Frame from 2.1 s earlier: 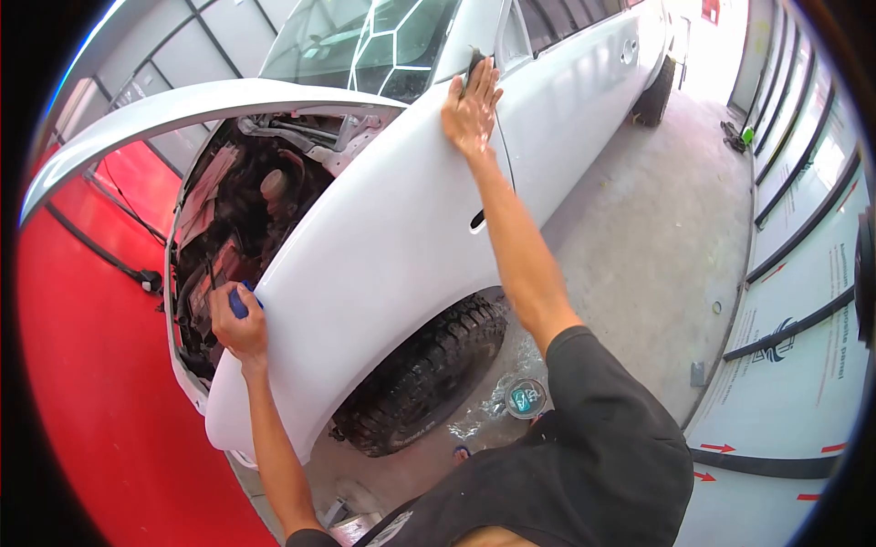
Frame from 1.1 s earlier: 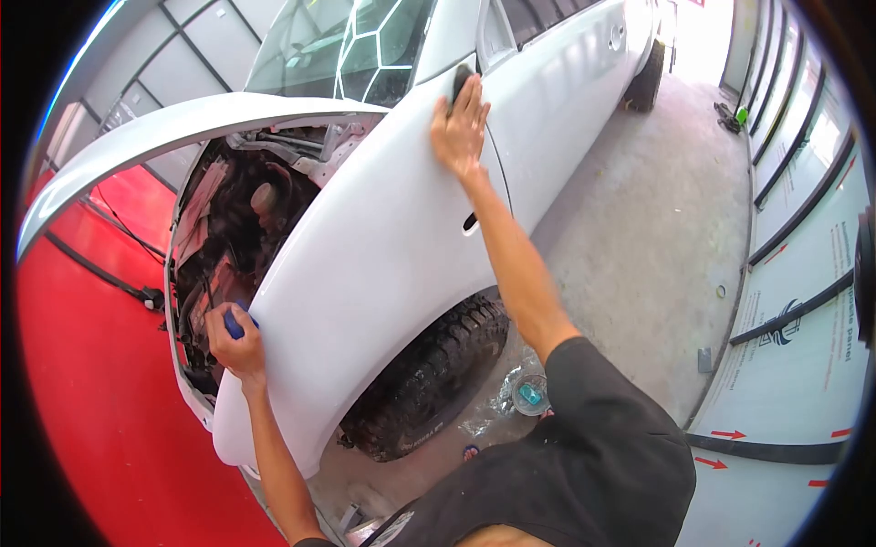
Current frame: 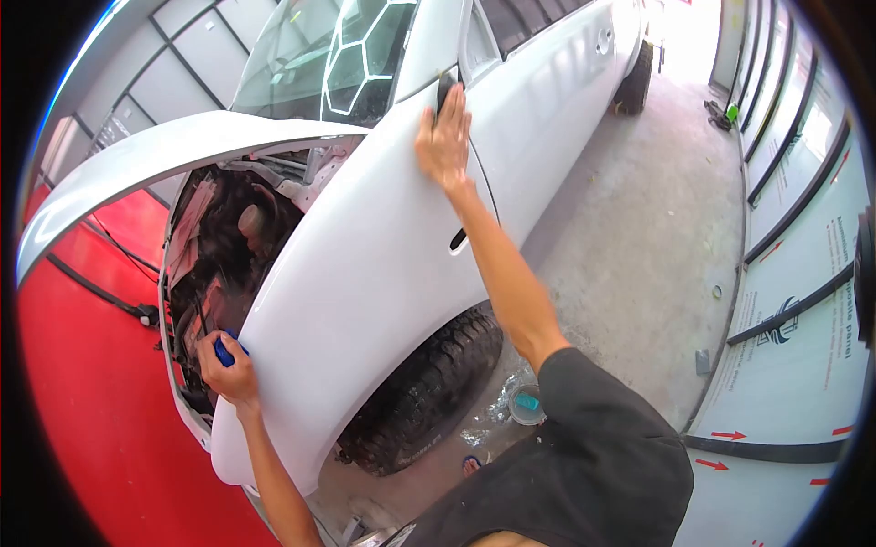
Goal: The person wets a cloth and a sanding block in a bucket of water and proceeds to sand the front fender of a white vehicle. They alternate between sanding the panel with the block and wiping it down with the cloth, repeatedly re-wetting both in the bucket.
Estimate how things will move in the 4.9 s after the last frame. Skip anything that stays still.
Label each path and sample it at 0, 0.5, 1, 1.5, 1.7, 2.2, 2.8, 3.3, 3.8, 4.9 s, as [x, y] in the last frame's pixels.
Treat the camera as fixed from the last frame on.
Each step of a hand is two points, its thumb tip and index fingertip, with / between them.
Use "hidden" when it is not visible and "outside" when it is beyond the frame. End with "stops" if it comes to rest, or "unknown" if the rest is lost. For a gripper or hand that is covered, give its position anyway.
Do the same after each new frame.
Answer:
dark and yellow sanding block: [446, 93] [436, 115] [420, 106] [338, 230] [400, 131] [336, 280] [459, 194] [415, 269] [446, 210] [421, 203]
right hand: [421, 120]/[457, 96] [412, 136]/[450, 104] [401, 125]/[436, 93] [334, 244]/[356, 192] [375, 142]/[413, 110] [323, 308]/[342, 261] [433, 201]/[472, 180] [396, 276]/[432, 250] [427, 214]/[465, 192] [406, 221]/[440, 186]

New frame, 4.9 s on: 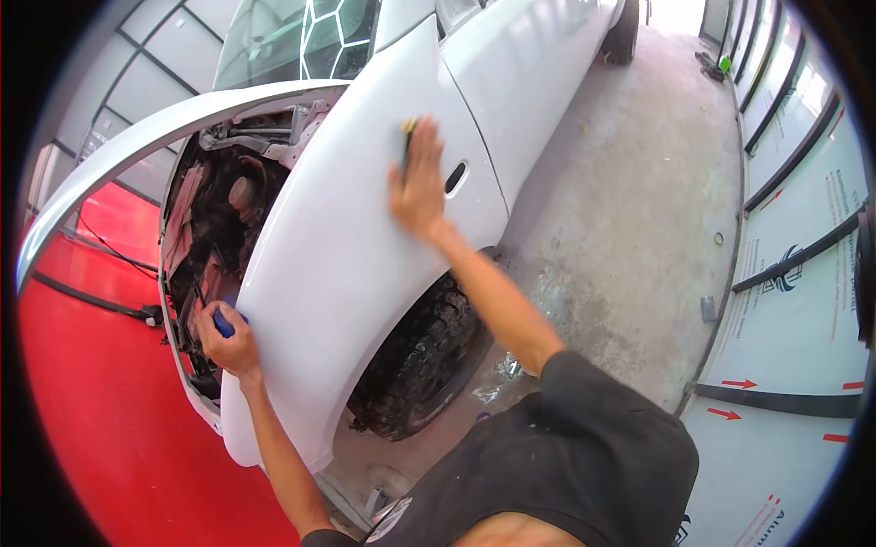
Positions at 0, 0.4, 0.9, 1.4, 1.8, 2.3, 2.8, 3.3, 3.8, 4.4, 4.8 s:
dark and yellow sanding block: [409, 145] [401, 126] [409, 84] [329, 217] [303, 254] [339, 155] [405, 157] [388, 246] [440, 158] [412, 208] [414, 190]
right hand: [395, 164]/[427, 127] [381, 149]/[415, 108] [381, 104]/[418, 72] [320, 247]/[340, 195] [309, 269]/[313, 216] [320, 183]/[344, 137] [378, 168]/[423, 142] [363, 270]/[402, 232] [419, 168]/[457, 144] [391, 226]/[425, 193] [393, 210]/[428, 173]

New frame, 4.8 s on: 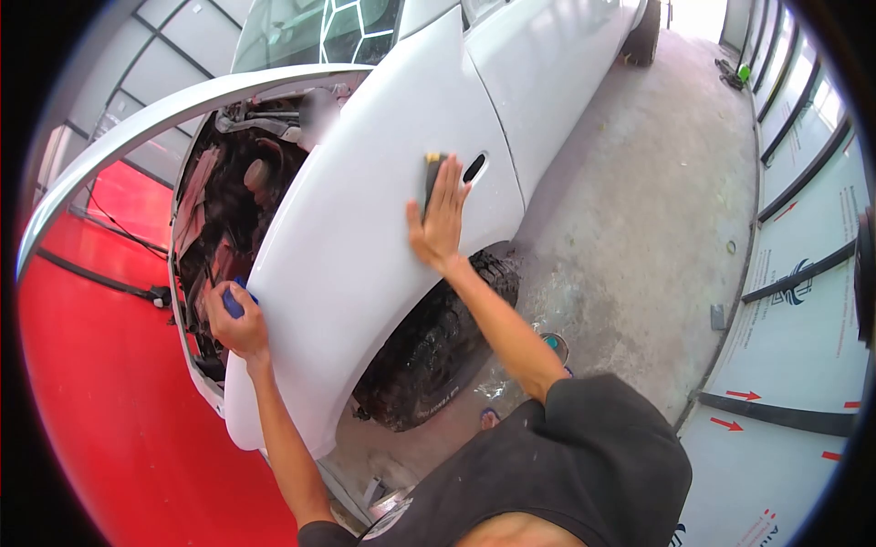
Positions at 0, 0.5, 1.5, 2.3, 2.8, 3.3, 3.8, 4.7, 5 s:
dark and yellow sanding block: [434, 178] [457, 105] [498, 150] [520, 191] [476, 210] [489, 175] [464, 212] [373, 313] [421, 246]
right hand: [412, 197]/[449, 162] [437, 124]/[471, 94] [492, 159]/[517, 148] [512, 182]/[524, 189] [456, 220]/[487, 199] [474, 184]/[503, 168] [444, 216]/[479, 197] [361, 326]/[391, 293] [399, 255]/[435, 229]

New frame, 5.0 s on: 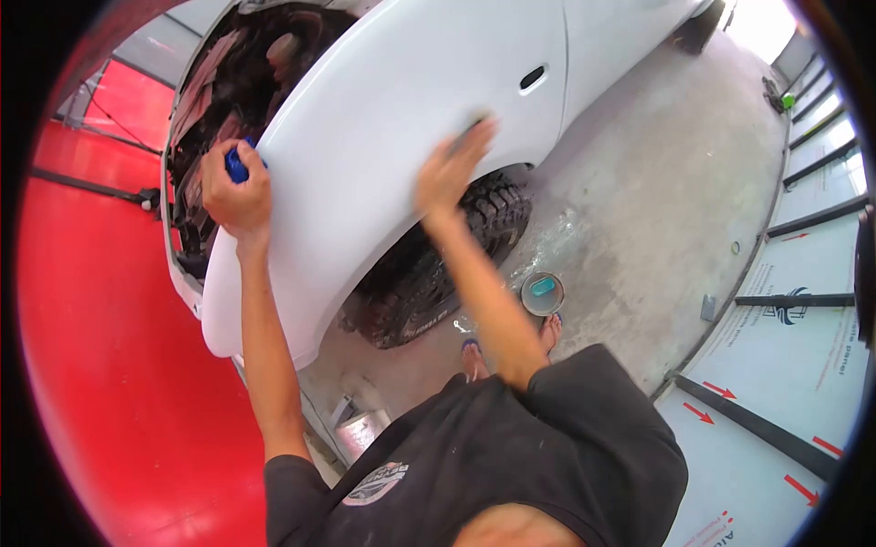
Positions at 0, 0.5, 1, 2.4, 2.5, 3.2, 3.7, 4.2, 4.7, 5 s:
blue cloth: [239, 163] [241, 164] [241, 163] [240, 162] [240, 162] [305, 127] outside outside [251, 209] [214, 304]
dark and yellow sanding block: [467, 137] [448, 148] [517, 84] [530, 47] [521, 52] [545, 234] [578, 284] [610, 340] [574, 307] [539, 299]
left hand: [239, 143]/[233, 143] [241, 143]/[235, 143] [241, 145]/[235, 145] [240, 143]/[234, 143] [241, 145]/[233, 146] [344, 118]/[333, 90] outside outside [274, 206]/[227, 198] [225, 297]/[192, 298]
right hand: [441, 140]/[486, 123] [429, 159]/[474, 127] [485, 98]/[530, 79] [505, 55]/[544, 44] [499, 55]/[540, 45] [541, 231]/[543, 227] [580, 276]/[577, 289] [610, 327]/[608, 335] [569, 295]/[571, 300] [536, 289]/[538, 296]

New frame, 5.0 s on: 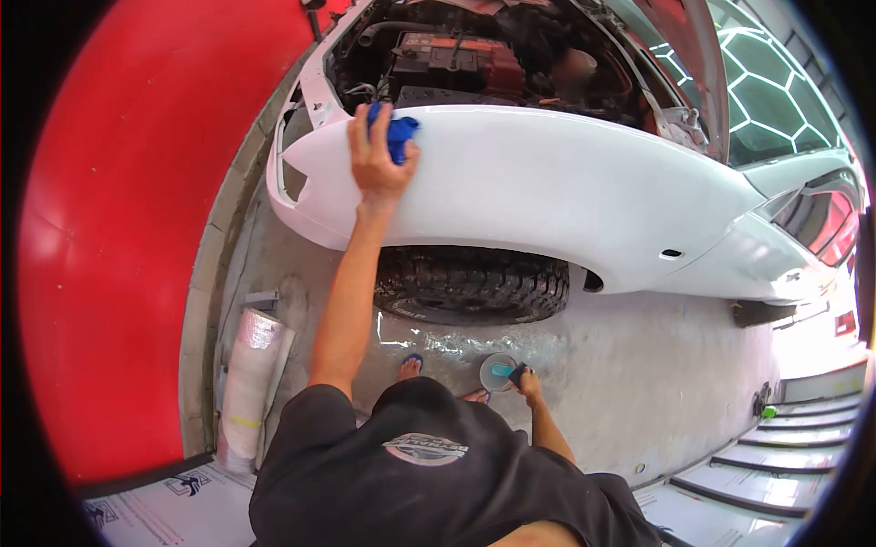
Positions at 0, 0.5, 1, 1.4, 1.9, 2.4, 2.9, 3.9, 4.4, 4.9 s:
blue cloth: [393, 133] [304, 166] [360, 184] [529, 176] [672, 199] [726, 242] [662, 225] [305, 211] [434, 233] [467, 169]
dark and yellow sanding block: [519, 375] [496, 401] [506, 398] [534, 379] [565, 395] [564, 438] [553, 439] [520, 390] [520, 388] [624, 288]
left hand: [403, 140]/[388, 106] [315, 166]/[292, 146] [368, 188]/[367, 162] [530, 180]/[540, 161] [666, 213]/[679, 203] [720, 251]/[723, 245] [659, 240]/[665, 231] [301, 210]/[294, 197] [449, 243]/[452, 226] [485, 172]/[484, 148]
right hand: [526, 366]/[518, 372] [498, 393]/[496, 394] [508, 391]/[513, 394] [539, 368]/[534, 375] [571, 386]/[565, 390] [576, 430]/[565, 430] [557, 432]/[546, 434] [524, 378]/[517, 383] [527, 377]/[518, 384] [628, 297]/[628, 282]

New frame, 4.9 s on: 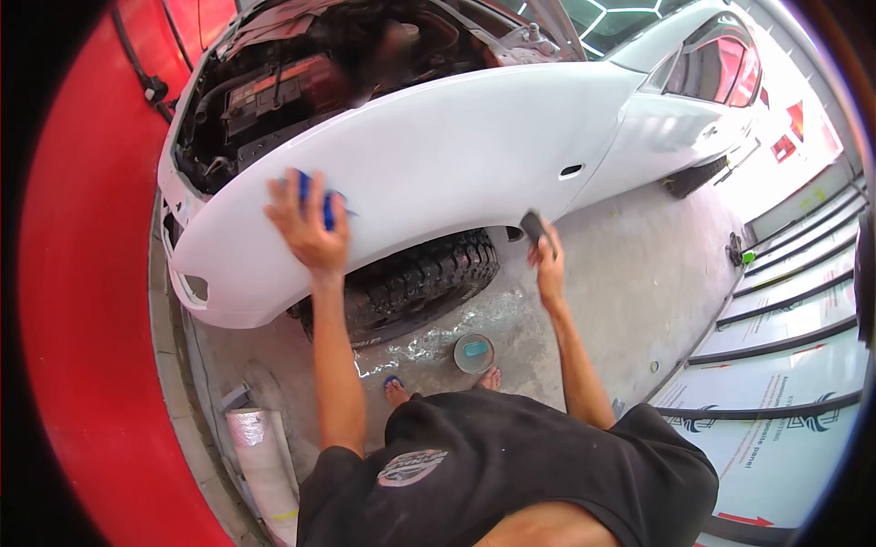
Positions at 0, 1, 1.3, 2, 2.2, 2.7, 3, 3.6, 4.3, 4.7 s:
blue cloth: [315, 201] [227, 168] stops
dark and yellow sanding block: [534, 228] [382, 114] [411, 106] [339, 133] [417, 99] [428, 103] [421, 106] [448, 100] [523, 80] [523, 74]
left hand: [334, 194]/[321, 173] [231, 155]/[221, 148] stops
right hand: [542, 236]/[536, 220] [374, 134]/[388, 90] [377, 129]/[395, 87] [348, 135]/[364, 94] [391, 115]/[413, 78] [412, 115]/[432, 79] [410, 122]/[421, 79] [450, 107]/[472, 74] [494, 87]/[518, 61] [495, 79]/[522, 55]

